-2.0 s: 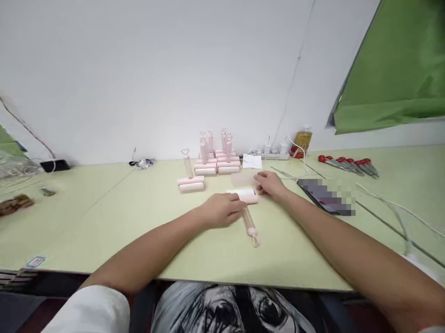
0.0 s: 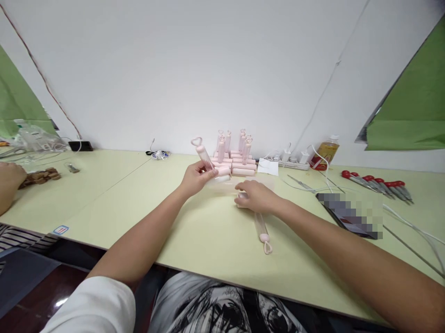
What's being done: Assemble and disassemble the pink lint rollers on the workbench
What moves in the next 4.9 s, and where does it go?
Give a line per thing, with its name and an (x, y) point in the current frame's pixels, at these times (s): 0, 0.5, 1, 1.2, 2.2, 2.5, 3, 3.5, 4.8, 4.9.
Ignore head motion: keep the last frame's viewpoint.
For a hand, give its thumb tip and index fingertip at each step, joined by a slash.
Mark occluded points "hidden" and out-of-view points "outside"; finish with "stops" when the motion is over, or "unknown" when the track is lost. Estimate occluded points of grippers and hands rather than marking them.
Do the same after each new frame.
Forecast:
pink lint roller frame: (220, 173) (233, 199) (236, 199) (231, 210) (236, 218) (230, 223) (233, 219) (239, 219) stops
white adhesive roll: (222, 179) (235, 193) (233, 190) (224, 201) (234, 204) (232, 210) (234, 205) (238, 203) (234, 190) (235, 190)
clear tube handle: (207, 160) (239, 206) (249, 207) (246, 216) (250, 243) (236, 252) (237, 246) (250, 244) stops
pink heart-loop handle cap: (198, 144) (245, 212) hidden hidden (266, 276) (244, 288) (243, 280) (262, 277) stops
left hand: (216, 171)/(213, 172) (234, 202)/(234, 201) (231, 190)/(231, 169) (232, 189)/(231, 181) (244, 210)/(242, 203) (241, 219)/(238, 214) (241, 214)/(241, 210) (249, 208)/(241, 200) (231, 182)/(222, 180) (230, 183)/(222, 180)
right hand: (237, 199)/(235, 191) (252, 193)/(250, 191) (248, 215)/(242, 188) (250, 223)/(236, 197) (249, 202)/(248, 195) (244, 217)/(246, 209) (246, 213)/(246, 203) (247, 210)/(249, 201) (245, 203)/(239, 187) (246, 203)/(239, 187)

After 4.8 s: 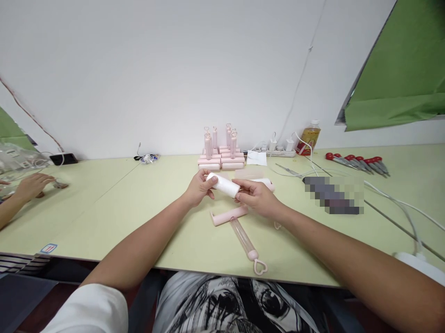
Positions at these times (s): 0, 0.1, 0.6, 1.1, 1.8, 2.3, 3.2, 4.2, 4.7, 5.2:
white adhesive roll: (224, 185) (224, 185) (229, 184) (232, 180) (229, 181) (239, 172) (235, 173) (238, 177) (243, 172) (243, 173)
round pink end cap: hidden hidden (247, 181) (250, 180) (244, 203) (248, 194) (239, 198) (221, 196) (221, 194) (222, 192)
left hand: (219, 177)/(212, 176) (218, 178)/(211, 176) (225, 187)/(212, 182) (221, 180)/(210, 177) (217, 171)/(212, 175) (229, 189)/(229, 187) (240, 194)/(236, 195) (218, 188)/(214, 195) (223, 194)/(223, 195) (218, 193)/(222, 195)
right hand: (235, 197)/(228, 182) (236, 196)/(229, 182) (245, 183)/(243, 174) (242, 182)/(243, 181) (240, 183)/(223, 199) (250, 174)/(235, 177) (246, 177)/(231, 177) (254, 171)/(246, 171) (259, 169)/(253, 167) (259, 168)/(253, 169)

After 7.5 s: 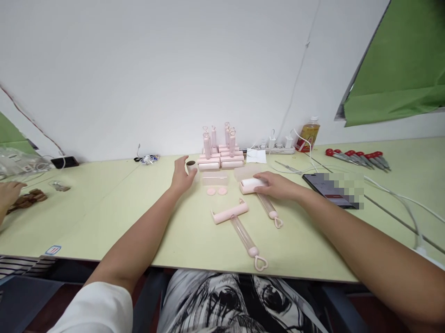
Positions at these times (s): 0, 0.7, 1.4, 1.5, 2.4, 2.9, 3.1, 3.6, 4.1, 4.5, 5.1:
pink lint roller frame: (230, 213) (227, 188) (216, 185) (214, 183) (215, 177) (217, 183) stops
clear tube handle: (243, 233) (239, 208) (233, 188) (232, 185) (203, 218) (200, 211) (201, 209) (219, 191) (219, 194) (217, 185) (193, 180)
pink heart-loop handle cap: (259, 260) (257, 227) (248, 190) (246, 186) hidden hidden hidden (232, 190) (230, 193) (238, 181) (238, 186)
left hand: (195, 168)/(189, 156) (231, 192)/(220, 197) (219, 182)/(230, 179) (218, 181)/(227, 179) (215, 177)/(214, 178) (218, 183)/(216, 181) (219, 177)/(216, 179) (222, 193)/(213, 194) (232, 198)/(226, 198) (220, 183)/(216, 185) (190, 185)/(192, 179)
right hand: (255, 188)/(252, 177) (242, 185)/(239, 180) (243, 194)/(236, 189) (245, 192)/(237, 188) (214, 220)/(214, 219) (206, 214)/(210, 214) (210, 209)/(212, 209) (227, 186)/(235, 198) (227, 187)/(239, 201) (236, 174)/(246, 189) (230, 186)/(242, 198)

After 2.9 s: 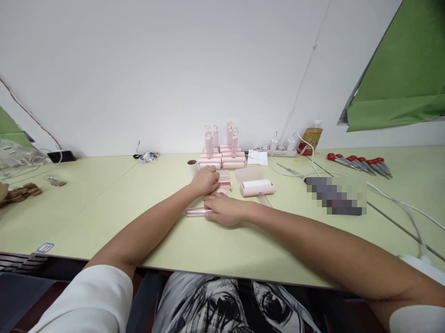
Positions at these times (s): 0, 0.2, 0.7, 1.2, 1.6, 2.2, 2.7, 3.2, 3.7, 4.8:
clear tube handle: (199, 213) (200, 211) (219, 193) (220, 196) (218, 187) (193, 181) stops
pink heart-loop handle cap: hidden hidden (233, 193) (231, 196) (240, 184) (239, 189) (237, 189) (233, 191) (183, 159) (190, 165)
left hand: (218, 184)/(216, 183) (219, 178)/(216, 181) (223, 196)/(213, 196) (232, 201)/(226, 200) (221, 185)/(217, 187) (189, 185)/(192, 180) (194, 176)/(193, 168) (217, 181)/(218, 179) (186, 159)/(186, 162) (189, 164)/(186, 160)
right hand: (205, 216)/(209, 217) (209, 212)/(212, 211) (228, 188)/(235, 201) (228, 190)/(240, 204) (238, 177)/(248, 192) (231, 188)/(242, 201) (230, 191)/(241, 201) (228, 194)/(240, 201) (229, 196)/(236, 202) (260, 170)/(259, 173)

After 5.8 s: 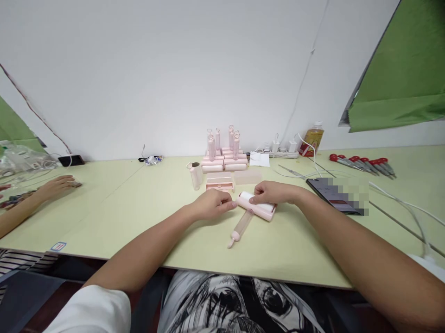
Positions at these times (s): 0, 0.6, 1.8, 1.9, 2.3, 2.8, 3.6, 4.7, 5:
pink lint roller frame with clear handle: (254, 209) (234, 209) (246, 217) (247, 218) (245, 217) (243, 215) (246, 220) stops
white adhesive roll: (256, 202) (244, 207) (244, 205) (246, 206) (246, 203) (244, 202) (243, 195) (243, 197) (243, 194)
left hand: (237, 205)/(227, 212) (235, 203)/(230, 195) (238, 199)/(228, 201) (239, 200)/(228, 202) (237, 199)/(227, 200) (234, 200)/(225, 200) (228, 201)/(229, 184) (223, 200)/(231, 192) (225, 195)/(223, 189)
right hand: (250, 203)/(260, 202) (235, 198)/(233, 189) (234, 207)/(229, 205) (235, 209)/(229, 206) (232, 207)/(229, 207) (230, 204)/(236, 208) (235, 207)/(226, 191) (235, 207)/(227, 194) (235, 202)/(231, 191)

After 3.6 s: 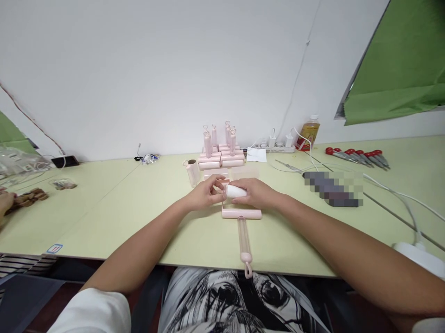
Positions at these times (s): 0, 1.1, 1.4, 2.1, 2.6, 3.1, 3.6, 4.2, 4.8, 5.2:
white adhesive roll: (239, 191) (239, 193) (239, 190) (246, 184) (254, 185) (232, 182) (226, 179) (225, 176) stops
round pink end cap: (226, 191) (224, 192) (222, 188) (232, 188) (248, 191) stops
round pink end cap: hidden hidden hidden hidden hidden hidden (242, 183) (243, 181) (257, 185) (260, 189)
left hand: (226, 198)/(227, 181) (221, 197)/(229, 189) (222, 192)/(221, 186) (234, 193)/(229, 189) (229, 191)/(226, 192) (226, 182)/(225, 186) (221, 177)/(220, 181) (220, 173)/(219, 179) stops
right hand: (232, 203)/(223, 188) (233, 203)/(225, 191) (233, 198)/(228, 187) (239, 177)/(236, 180) (244, 182)/(250, 186) (238, 185)/(230, 176) (240, 182)/(232, 175) (242, 180)/(242, 176) (255, 182)/(257, 183) (260, 188)/(259, 188)

